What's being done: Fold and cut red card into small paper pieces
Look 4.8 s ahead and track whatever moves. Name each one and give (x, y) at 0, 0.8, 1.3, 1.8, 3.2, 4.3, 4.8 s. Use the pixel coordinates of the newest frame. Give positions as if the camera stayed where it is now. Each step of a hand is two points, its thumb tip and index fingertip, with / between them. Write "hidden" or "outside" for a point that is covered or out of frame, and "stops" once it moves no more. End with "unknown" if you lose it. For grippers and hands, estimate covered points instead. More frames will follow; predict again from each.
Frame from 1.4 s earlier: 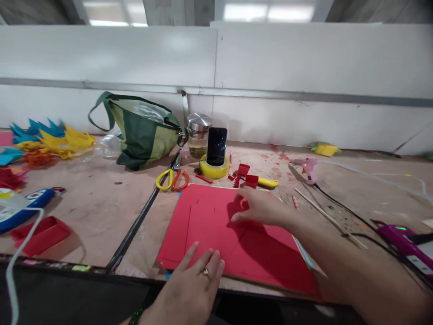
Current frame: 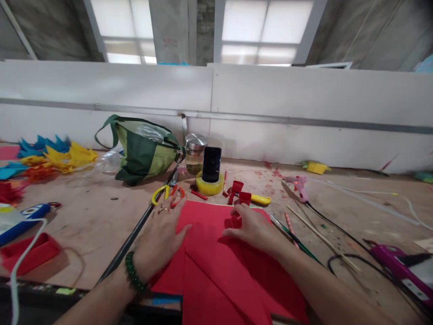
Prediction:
small red card piece: (216, 242) (220, 242) (220, 241) (226, 208) (218, 218) (224, 232) (219, 232)
left hand: (188, 222)/(187, 199) (217, 257)/(208, 244) (214, 258)/(217, 232) unknown
right hand: (223, 230)/(232, 217) (230, 242)/(232, 222) (230, 245)/(231, 225) (241, 213)/(246, 211) (235, 210)/(235, 219) (229, 224)/(235, 233) (228, 225)/(234, 234)

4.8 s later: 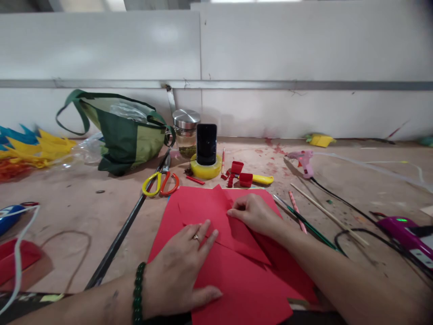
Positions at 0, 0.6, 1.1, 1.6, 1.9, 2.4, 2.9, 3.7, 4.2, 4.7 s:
small red card piece: (220, 219) (216, 220) (216, 226) (220, 225) (225, 225) (231, 229) (216, 225) (219, 220) (219, 219) (216, 217)
left hand: (220, 299)/(218, 232) (210, 308)/(199, 229) (211, 308)/(206, 232) (211, 313)/(207, 233) (211, 309)/(205, 232) (212, 301)/(206, 232) (205, 287)/(197, 230) (206, 261)/(199, 229) (206, 257)/(200, 230) (203, 210)/(192, 194)
right hand: (229, 210)/(236, 219) (229, 210)/(236, 218) (229, 217)/(224, 215) (236, 261)/(236, 264) (280, 277)/(260, 273) (277, 266)/(259, 271) (253, 268)/(233, 262) (227, 220)/(235, 208) (228, 218)/(228, 194) (228, 215)/(229, 196)

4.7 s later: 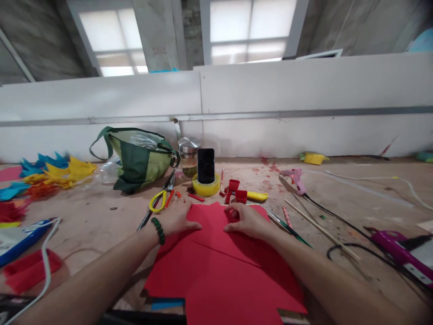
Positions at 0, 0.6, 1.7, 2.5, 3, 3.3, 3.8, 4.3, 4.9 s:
small red card piece: (213, 231) (209, 213) (218, 228) (217, 229) (219, 230) (213, 229) (209, 204) (214, 252) (217, 251)
left hand: (202, 224)/(192, 210) (194, 205)/(196, 199) (197, 220)/(207, 211) (210, 287)/(212, 239) (210, 287)/(212, 240) (208, 259)/(210, 240) (191, 210)/(183, 189) (184, 248)/(200, 243) (196, 255)/(189, 263)
right hand: (224, 229)/(226, 212) (225, 213)/(231, 216) (230, 218)/(235, 227) (233, 221)/(229, 218) (256, 253)/(255, 260) (220, 209)/(229, 208) (221, 194)/(226, 198) (240, 239)/(225, 238) (234, 252)/(244, 271)

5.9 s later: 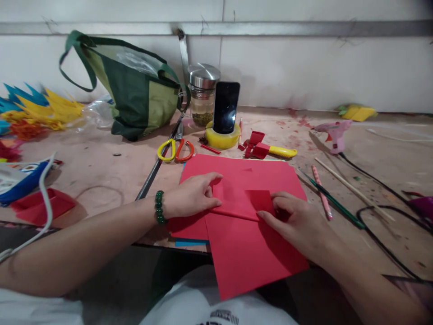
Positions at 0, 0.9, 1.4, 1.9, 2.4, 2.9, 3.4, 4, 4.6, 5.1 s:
left hand: (221, 202)/(223, 179) (220, 200)/(222, 177) (221, 200)/(221, 178) (218, 203)/(222, 177) (218, 203)/(225, 182) (218, 203)/(225, 184) (223, 214)/(239, 214) (221, 216)/(237, 214) (205, 229)/(215, 217) (195, 227)/(215, 217)
right hand: (263, 208)/(284, 220) (263, 208)/(279, 220) (264, 207)/(280, 220) (265, 208)/(278, 219) (265, 211)/(280, 222) (267, 213)/(283, 223) (270, 210)/(270, 195) (273, 237)/(262, 236) (255, 229)/(241, 224) (262, 242)/(261, 240)

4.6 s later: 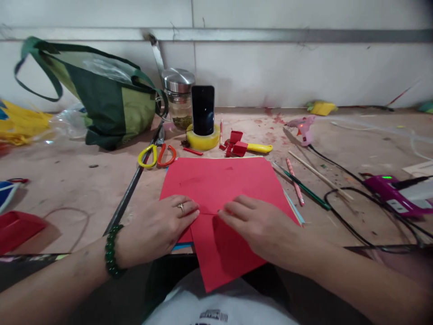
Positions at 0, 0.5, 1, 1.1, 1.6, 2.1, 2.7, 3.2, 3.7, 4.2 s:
small red card piece: (212, 202) (217, 204) (229, 204) (230, 204) (234, 206) (242, 208) (244, 218) (249, 217) (254, 215) (259, 214)
green craft knife: (304, 189) (304, 189) (297, 180) (297, 182) (299, 199) (292, 212) (301, 244) (298, 248) (297, 248) (315, 243)
left hand: (189, 230)/(200, 217) (180, 231)/(199, 217) (212, 211)/(214, 198) (223, 208)/(226, 180) (232, 217)/(221, 192) (242, 206)/(230, 203) (247, 227)/(263, 212) unknown
right hand: (235, 224)/(224, 221) (244, 235)/(244, 234) (313, 190)/(313, 201) (315, 192)/(319, 201) (318, 206)/(304, 205) (307, 218)/(297, 213) (314, 252)/(297, 239) (319, 261)/(301, 245) (317, 258)/(296, 245) (330, 252)/(314, 240)

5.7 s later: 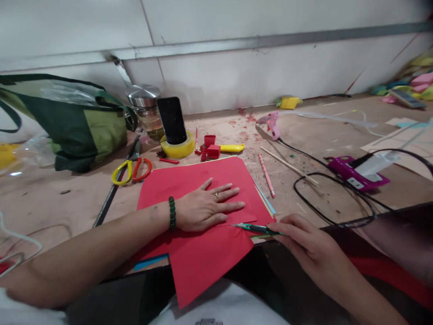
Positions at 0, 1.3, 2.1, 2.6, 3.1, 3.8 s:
small red card piece: (231, 212) (237, 213) (241, 202) (244, 204) hidden hidden
green craft knife: (265, 231) (269, 231) (284, 221) (278, 221) (274, 219) (266, 221)
left hand: (228, 218)/(247, 205) (229, 212)/(246, 199) (241, 202)/(254, 190) (241, 206)/(255, 193) unknown
right hand: (282, 237)/(267, 229) (284, 236)/(271, 228) (295, 226)/(283, 218) (291, 226)/(277, 218) (287, 223)/(273, 216) (280, 224)/(266, 218)

